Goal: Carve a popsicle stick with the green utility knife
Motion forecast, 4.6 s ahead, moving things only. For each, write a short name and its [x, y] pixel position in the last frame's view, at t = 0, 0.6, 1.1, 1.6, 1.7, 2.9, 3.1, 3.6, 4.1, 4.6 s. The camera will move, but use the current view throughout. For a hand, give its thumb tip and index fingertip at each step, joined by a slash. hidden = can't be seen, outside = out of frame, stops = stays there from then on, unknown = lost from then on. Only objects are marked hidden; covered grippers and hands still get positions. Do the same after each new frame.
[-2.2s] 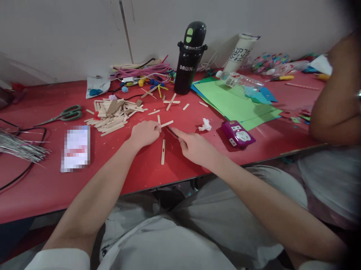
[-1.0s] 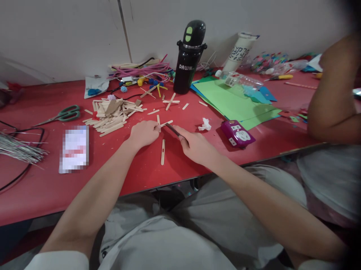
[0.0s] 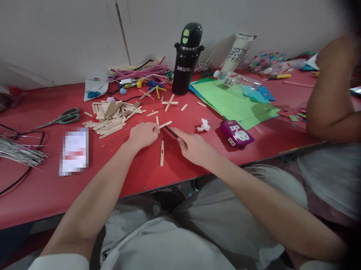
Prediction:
wooden popsicle stick: [163, 125] [163, 126] [163, 126] [163, 126] [163, 126] [163, 126] [163, 126] [159, 129] [158, 133] [158, 134]
left hand: [157, 129]/[157, 135] [157, 129]/[157, 135] [157, 129]/[157, 135] [157, 129]/[156, 135] [157, 129]/[156, 135] [157, 128]/[156, 135] [157, 127]/[156, 135] [156, 120]/[149, 127] stops

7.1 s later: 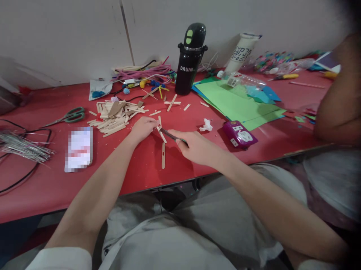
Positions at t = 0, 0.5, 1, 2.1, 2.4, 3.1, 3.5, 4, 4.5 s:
green and black utility knife: [178, 139] [179, 140] hidden [176, 135] [177, 134] [177, 126] [170, 122] stops
wooden popsicle stick: [161, 134] [161, 133] [159, 132] [159, 133] [158, 133] [163, 103] [177, 108] stops
left hand: [161, 122]/[152, 129] [160, 121]/[150, 129] [160, 120]/[150, 127] [159, 120]/[152, 128] [161, 118]/[152, 128] [163, 112]/[161, 125] [164, 110]/[152, 126] [167, 110]/[151, 123] [168, 109]/[151, 122]

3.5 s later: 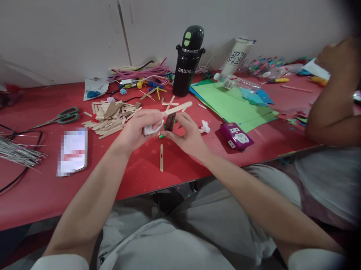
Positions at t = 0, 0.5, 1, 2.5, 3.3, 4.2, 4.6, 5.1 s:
green and black utility knife: [169, 124] [171, 126] [171, 126] [171, 126] [171, 126] [178, 129] stops
wooden popsicle stick: [176, 110] [177, 111] [174, 110] [177, 110] [177, 110] [161, 108] [162, 112] [163, 115]
crumpled white tissue: [152, 130] [155, 127] [157, 126] [159, 125] [158, 127] hidden hidden hidden
left hand: [163, 112]/[151, 128] [166, 112]/[150, 125] [167, 111]/[150, 124] [173, 111]/[152, 123] [169, 107]/[153, 124] [165, 120]/[162, 127] [164, 124]/[161, 131] [164, 128]/[162, 134]
right hand: [163, 130]/[167, 125] [179, 100]/[186, 125] [174, 98]/[192, 119] [175, 99]/[200, 118] [181, 97]/[203, 116] [171, 129]/[180, 137] [170, 128]/[177, 138] [172, 129]/[178, 140]

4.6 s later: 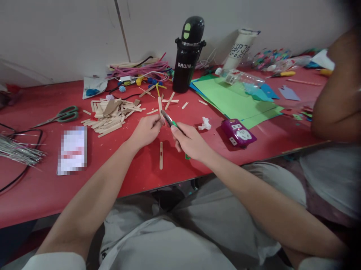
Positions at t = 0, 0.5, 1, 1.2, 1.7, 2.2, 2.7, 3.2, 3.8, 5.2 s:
green and black utility knife: [175, 128] [177, 129] [178, 130] [179, 131] [183, 128] [181, 133] [181, 132] [180, 132] [182, 130] [176, 131]
wooden popsicle stick: [161, 109] [162, 112] [163, 115] [163, 116] [163, 114] [165, 125] [163, 125] [160, 125] [160, 123] [162, 118]
left hand: [163, 121]/[160, 129] [163, 125]/[162, 131] [162, 127]/[163, 133] [162, 128]/[163, 134] [157, 123]/[153, 132] [162, 122]/[158, 131] [158, 120]/[151, 129] [154, 120]/[149, 128] [152, 120]/[148, 130] [155, 121]/[155, 127]
right hand: [169, 125]/[176, 136] [171, 127]/[178, 137] [173, 129]/[178, 138] [174, 128]/[180, 137] [177, 129]/[185, 136] [176, 135]/[174, 133] [176, 132]/[175, 134] [173, 132]/[170, 133] [176, 130]/[177, 134] [173, 133]/[173, 136]

